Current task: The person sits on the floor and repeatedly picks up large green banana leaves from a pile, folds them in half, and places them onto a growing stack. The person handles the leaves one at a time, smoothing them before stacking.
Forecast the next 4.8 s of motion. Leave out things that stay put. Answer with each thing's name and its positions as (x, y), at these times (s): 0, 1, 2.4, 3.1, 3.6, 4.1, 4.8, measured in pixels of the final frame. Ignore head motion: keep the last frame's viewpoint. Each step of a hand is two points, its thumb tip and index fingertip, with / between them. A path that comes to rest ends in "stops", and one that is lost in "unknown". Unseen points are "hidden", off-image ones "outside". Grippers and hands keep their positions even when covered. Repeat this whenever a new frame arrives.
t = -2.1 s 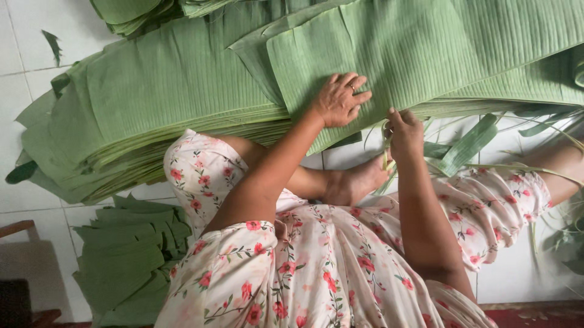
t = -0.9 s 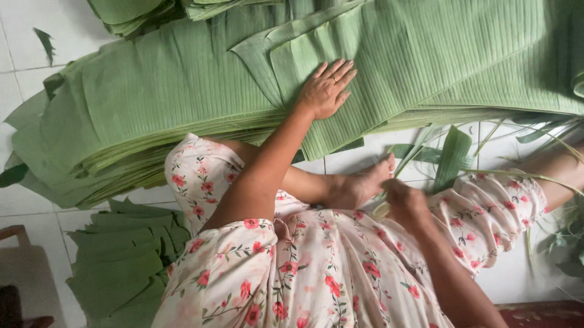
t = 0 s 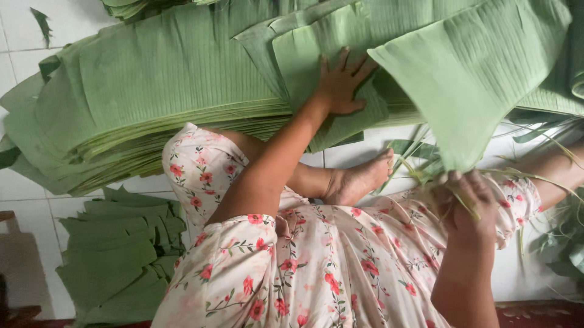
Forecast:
long green banana leaf: (474, 73) (393, 67) (370, 64) (377, 56) (397, 82) hidden hidden
stack of banana leaf squares: (324, 73) (324, 73) (324, 73) (324, 73) (324, 73) (318, 91) (334, 90)
left hand: (359, 99)/(370, 62) (351, 93)/(359, 69) (350, 88)/(356, 64) (357, 94)/(367, 79) (355, 101)/(361, 81) (308, 96)/(288, 94) (311, 98)/(304, 91)
right hand: (451, 174)/(448, 168) (430, 188)/(431, 190) (325, 166)/(330, 173) (414, 111)/(411, 109) (429, 126)/(428, 126) unknown

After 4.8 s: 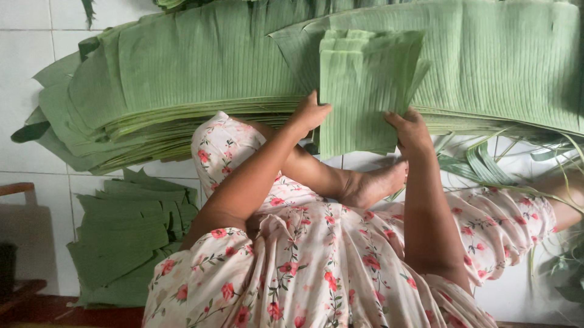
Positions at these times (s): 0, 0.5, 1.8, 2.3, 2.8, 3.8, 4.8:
stack of banana leaf squares: (367, 91) (374, 124) (381, 96) (235, 38) outside outside outside
long green banana leaf: (474, 64) (474, 64) (474, 64) (474, 64) (474, 64) (448, 62) (437, 77)
left hand: (332, 102)/(325, 95) (334, 79)/(340, 63) (334, 110)/(333, 103) (191, 49)/(190, 35) outside (356, 91)/(367, 76) (348, 65)/(349, 48)
right hand: (388, 113)/(386, 105) (417, 114)/(410, 105) (387, 125)/(384, 119) (372, 104)/(361, 98) (394, 107)/(385, 101) (409, 111)/(406, 115) (394, 149)/(393, 149)

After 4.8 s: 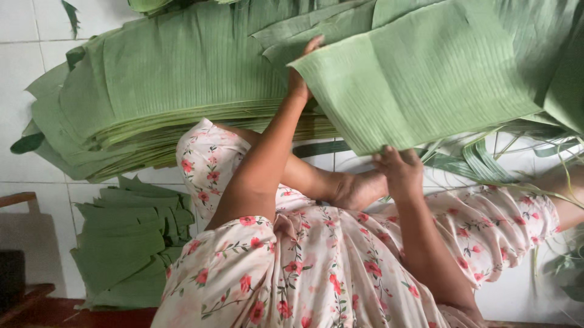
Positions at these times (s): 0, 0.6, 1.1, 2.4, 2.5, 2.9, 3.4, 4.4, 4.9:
long green banana leaf: (429, 73) (416, 56) (446, 56) (491, 64) (491, 64) (482, 55) (471, 70) (432, 68) (465, 68)
left hand: (339, 62)/(340, 43) (357, 88)/(369, 71) (363, 98)/(370, 77) (365, 95)/(368, 65) (363, 98)/(368, 70) (358, 103)/(367, 84) (356, 102)/(354, 71) (363, 104)/(373, 89) (363, 106)/(367, 80)
right hand: (390, 147)/(389, 146) (352, 123)/(351, 127) (419, 112)/(414, 114) (348, 128)/(347, 135) (379, 117)/(376, 121) (399, 102)/(396, 108) (416, 139)/(415, 136) (400, 127)/(396, 133) (425, 129)/(422, 126)

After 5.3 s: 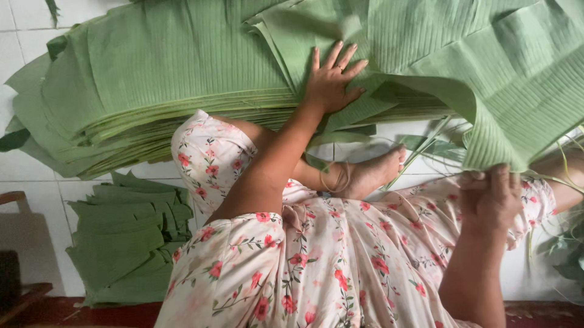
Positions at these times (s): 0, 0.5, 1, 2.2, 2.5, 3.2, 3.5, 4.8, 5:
long green banana leaf: (502, 91) (424, 48) (446, 42) (402, 48) (425, 44) (529, 116) (413, 78) (384, 77) (341, 78)
left hand: (362, 92)/(362, 62) (345, 64)/(346, 44) (360, 89)/(367, 73) (356, 75)/(361, 52) (357, 90)/(367, 69) (361, 88)/(364, 59) (313, 24)/(323, 4) (339, 39)/(350, 41) (333, 56)/(331, 62)
right hand: (488, 162)/(482, 159) (340, 124)/(338, 131) (412, 97)/(409, 101) (340, 124)/(336, 130) (404, 92)/(400, 94) (527, 166)/(522, 157) (380, 131)/(377, 138) (380, 134)/(377, 134) (344, 126)/(344, 127)

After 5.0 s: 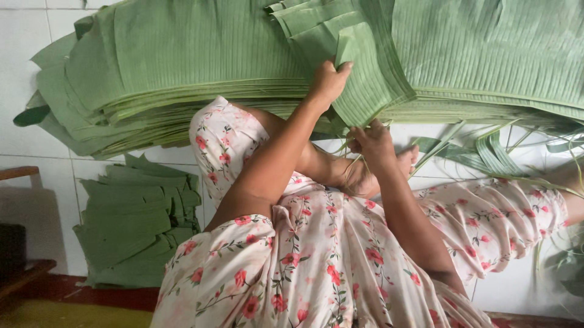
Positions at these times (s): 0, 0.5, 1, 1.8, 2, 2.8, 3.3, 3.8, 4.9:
stack of banana leaf squares: (370, 50) (370, 50) (365, 54) (357, 64) (362, 65) (500, 66) (332, 30) outside outside
bunch of small banana leaf pieces: hidden hidden (327, 62) (322, 44) (309, 46) (330, 51) (330, 51) (330, 51) (362, 51)
left hand: (351, 56)/(348, 62) (344, 51)/(334, 58) (320, 80)/(304, 73) (316, 60)/(303, 47) (303, 56)/(289, 41) (370, 80)/(356, 42) (285, 59)/(284, 51) outside (329, 72)/(341, 63)
right hand: (357, 126)/(357, 127) (499, 161)/(493, 153) (381, 91)/(394, 72) (381, 78)/(392, 65) (390, 73)/(405, 66) (509, 129)/(525, 123) (379, 104)/(386, 84) (402, 128)/(408, 117) (392, 67)/(405, 53)

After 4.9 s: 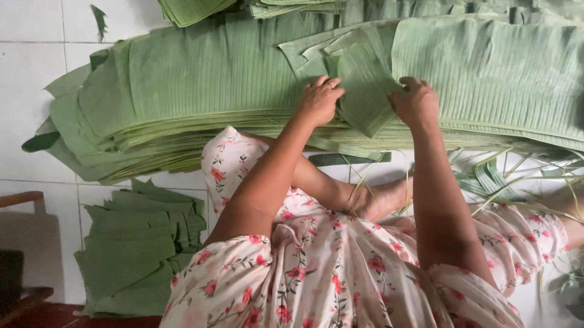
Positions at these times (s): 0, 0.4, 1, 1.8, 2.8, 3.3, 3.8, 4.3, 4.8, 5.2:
bunch of small banana leaf pieces: (363, 82) (367, 92) (521, 102) outside outside outside hidden hidden hidden hidden
long green banana leaf: (479, 73) (479, 73) (479, 73) (479, 73) (477, 86) (475, 95) (490, 106) (462, 99) (467, 95) (508, 104)
left hand: (330, 100)/(342, 91) (329, 97)/(342, 87) (317, 83)/(311, 64) (317, 86)/(301, 67) (350, 100)/(349, 93) (351, 113)/(356, 87) (347, 85)/(342, 60) (367, 114)/(379, 92) (370, 127)/(386, 119) (377, 130)/(393, 115)
right hand: (391, 95)/(403, 83) (382, 110)/(381, 106) (497, 153)/(510, 148) outside (390, 114)/(388, 119) (360, 137)/(357, 137) (390, 159)/(382, 156) (329, 179)/(331, 182) (409, 154)/(403, 157) (449, 159)/(454, 156)

